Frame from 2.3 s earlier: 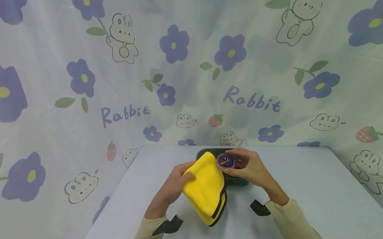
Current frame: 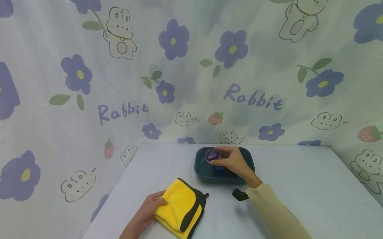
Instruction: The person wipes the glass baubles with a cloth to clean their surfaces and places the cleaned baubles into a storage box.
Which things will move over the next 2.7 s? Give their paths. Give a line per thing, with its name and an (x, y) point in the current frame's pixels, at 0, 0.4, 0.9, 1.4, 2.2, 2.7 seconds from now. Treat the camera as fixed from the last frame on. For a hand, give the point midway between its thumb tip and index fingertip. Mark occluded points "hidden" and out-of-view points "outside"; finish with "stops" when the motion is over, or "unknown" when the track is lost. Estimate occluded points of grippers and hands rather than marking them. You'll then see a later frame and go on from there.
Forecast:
purple glass bauble: (212, 156) (209, 158) (205, 162) (204, 165) (203, 167) (204, 168)
right hand: (206, 157) (202, 159) (199, 163) (197, 167) (196, 171) (197, 172)

